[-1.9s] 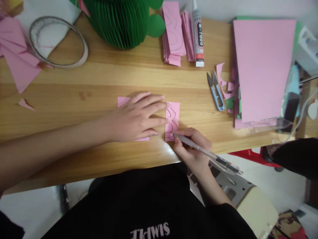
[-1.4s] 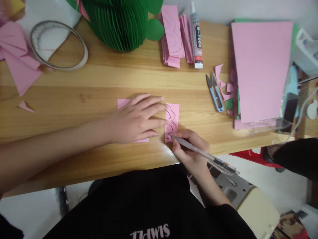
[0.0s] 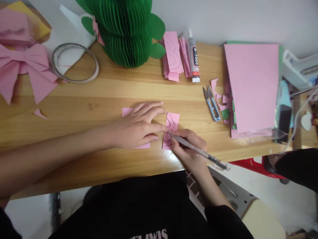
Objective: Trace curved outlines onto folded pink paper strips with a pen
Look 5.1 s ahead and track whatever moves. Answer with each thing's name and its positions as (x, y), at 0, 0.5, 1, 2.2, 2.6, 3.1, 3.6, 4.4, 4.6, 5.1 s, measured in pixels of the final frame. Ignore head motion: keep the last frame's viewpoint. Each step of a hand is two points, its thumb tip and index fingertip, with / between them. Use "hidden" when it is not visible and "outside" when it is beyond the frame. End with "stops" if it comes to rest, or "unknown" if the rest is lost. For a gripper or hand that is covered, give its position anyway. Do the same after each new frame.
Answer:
clear-barrel pen: (198, 151) (197, 154) (185, 172) (206, 157) (199, 156) (195, 149) (198, 155) (191, 144) (194, 129) (191, 128)
left hand: (159, 135)/(166, 131) (158, 134)/(164, 131) (157, 135)/(164, 132) (151, 163)/(163, 144) (151, 163)/(163, 144) (151, 164)/(163, 145) (150, 160)/(161, 144) (158, 178)/(160, 163) (169, 173)/(171, 156) (167, 168)/(170, 153)
right hand: (171, 138)/(171, 135) (172, 140)/(172, 138) (176, 145)/(168, 141) (181, 137)/(176, 133) (172, 140)/(172, 137) (171, 137)/(167, 133) (183, 138)/(179, 130) (191, 132)/(187, 120) (202, 119)/(190, 112) (170, 111)/(171, 104)

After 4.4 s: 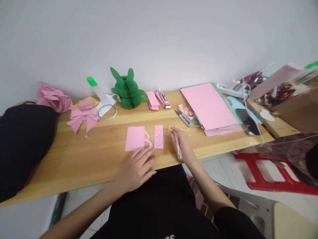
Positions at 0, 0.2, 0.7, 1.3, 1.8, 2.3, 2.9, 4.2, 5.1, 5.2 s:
clear-barrel pen: (177, 145) (177, 135) (175, 134) stops
folded pink strip with traced curves: (158, 137) (158, 137) (159, 136) (157, 99) (152, 97) stops
plain pink paper piece: (135, 138) (135, 138) (135, 138) (140, 135) (139, 140) (136, 131) (161, 90) (157, 93) (159, 109) (159, 113)
left hand: (154, 169)/(155, 160) (165, 171)/(164, 157) (164, 169)/(164, 156) (140, 142)/(145, 136) (136, 143)/(133, 129) (129, 129)/(124, 119) (123, 74)/(139, 64) (139, 63)/(138, 88) (151, 73)/(150, 86) (149, 74)/(150, 89)
right hand: (173, 135)/(169, 128) (178, 125)/(171, 124) (157, 126)/(158, 122) (153, 90)/(154, 90) (152, 111)/(149, 112) (134, 126)/(134, 118) (175, 52)/(177, 41) (158, 71)/(158, 81) (154, 78)/(155, 93) (153, 78)/(153, 88)

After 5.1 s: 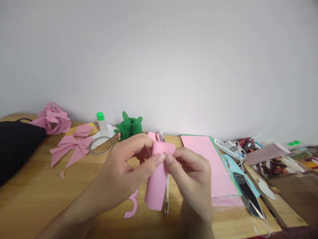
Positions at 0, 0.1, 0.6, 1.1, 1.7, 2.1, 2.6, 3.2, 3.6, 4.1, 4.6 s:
plain pink paper piece: (158, 175) (158, 180) (159, 188) (159, 189) (159, 189) (159, 189) (160, 189) (160, 189) (159, 189) (162, 194) (161, 191)
left hand: (161, 154)/(156, 164) (159, 153)/(155, 166) (158, 154)/(156, 171) (159, 156)/(158, 169) (163, 155)/(156, 170) (163, 154)/(156, 170) (163, 154)/(155, 171) (161, 153)/(157, 172) (160, 153)/(156, 170) (163, 155)/(159, 169) (160, 153)/(162, 169)
right hand: (162, 156)/(160, 170) (162, 157)/(159, 166) (167, 158)/(168, 167) (167, 159)/(168, 169) (168, 158)/(167, 169) (169, 158)/(166, 169) (168, 158)/(167, 169) (167, 158)/(168, 169) (168, 157)/(168, 169) (171, 158)/(169, 170) unknown

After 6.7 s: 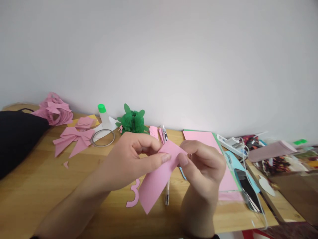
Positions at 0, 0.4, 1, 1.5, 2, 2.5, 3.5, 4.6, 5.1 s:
plain pink paper piece: (160, 175) (156, 183) (161, 176) (194, 172) (162, 175) (179, 159) (176, 154) (174, 154) (164, 172)
left hand: (166, 155)/(161, 168) (175, 158)/(157, 168) (174, 156)/(161, 169) (165, 144)/(165, 154) (180, 159)/(176, 173) (177, 157)/(172, 170) (174, 150)/(171, 164) (164, 146)/(165, 155) (161, 165)/(157, 173)
right hand: (177, 155)/(178, 168) (175, 155)/(178, 169) (180, 153)/(182, 168) (215, 145)/(215, 160) (183, 155)/(185, 169) (200, 144)/(200, 154) (198, 141)/(198, 152) (198, 151)/(197, 161) (167, 164)/(170, 171)

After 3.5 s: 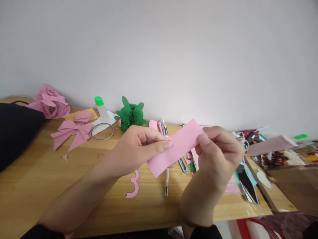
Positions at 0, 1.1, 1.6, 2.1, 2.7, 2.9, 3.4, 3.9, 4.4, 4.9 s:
plain pink paper piece: (176, 147) (174, 145) (163, 157) (160, 163) (155, 167) (152, 164) (158, 172) (168, 178) (162, 191) (147, 176)
pink 3-shaped paper template: (134, 183) (134, 183) (134, 183) (134, 183) (134, 183) (134, 183) (134, 183) (134, 183) (135, 180) (123, 201)
left hand: (173, 144)/(170, 158) (163, 139)/(163, 148) (160, 158)/(156, 166) (154, 173)/(148, 185) (154, 178)/(148, 186) (147, 175)/(143, 182) (156, 181)/(155, 191) (149, 186)/(146, 196) (131, 181)/(134, 180) outside
right hand: (199, 134)/(198, 145) (199, 144)/(197, 155) (165, 157)/(168, 165) (183, 176)/(187, 182) (163, 178)/(167, 191) (183, 175)/(187, 184) (168, 180)/(170, 193) (178, 185)/(184, 197) (167, 187)/(163, 197) (150, 169)/(142, 170)

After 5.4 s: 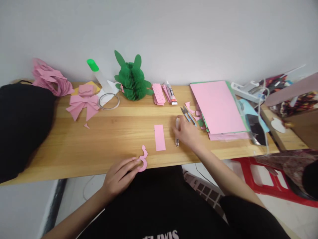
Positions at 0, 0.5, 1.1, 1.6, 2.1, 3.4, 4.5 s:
clear-barrel pen: (177, 131) (173, 148) (142, 120) (144, 123) (148, 126) stops
pink 3-shaped paper template: (143, 159) (162, 139) (145, 120) stops
left hand: (134, 169)/(142, 167) (160, 145)/(163, 143) (142, 129)/(146, 126) (144, 132)/(142, 116) stops
right hand: (176, 126)/(177, 119) (168, 145)/(171, 139) (150, 137)/(146, 127) (153, 138)/(146, 129) (154, 139)/(148, 134) stops

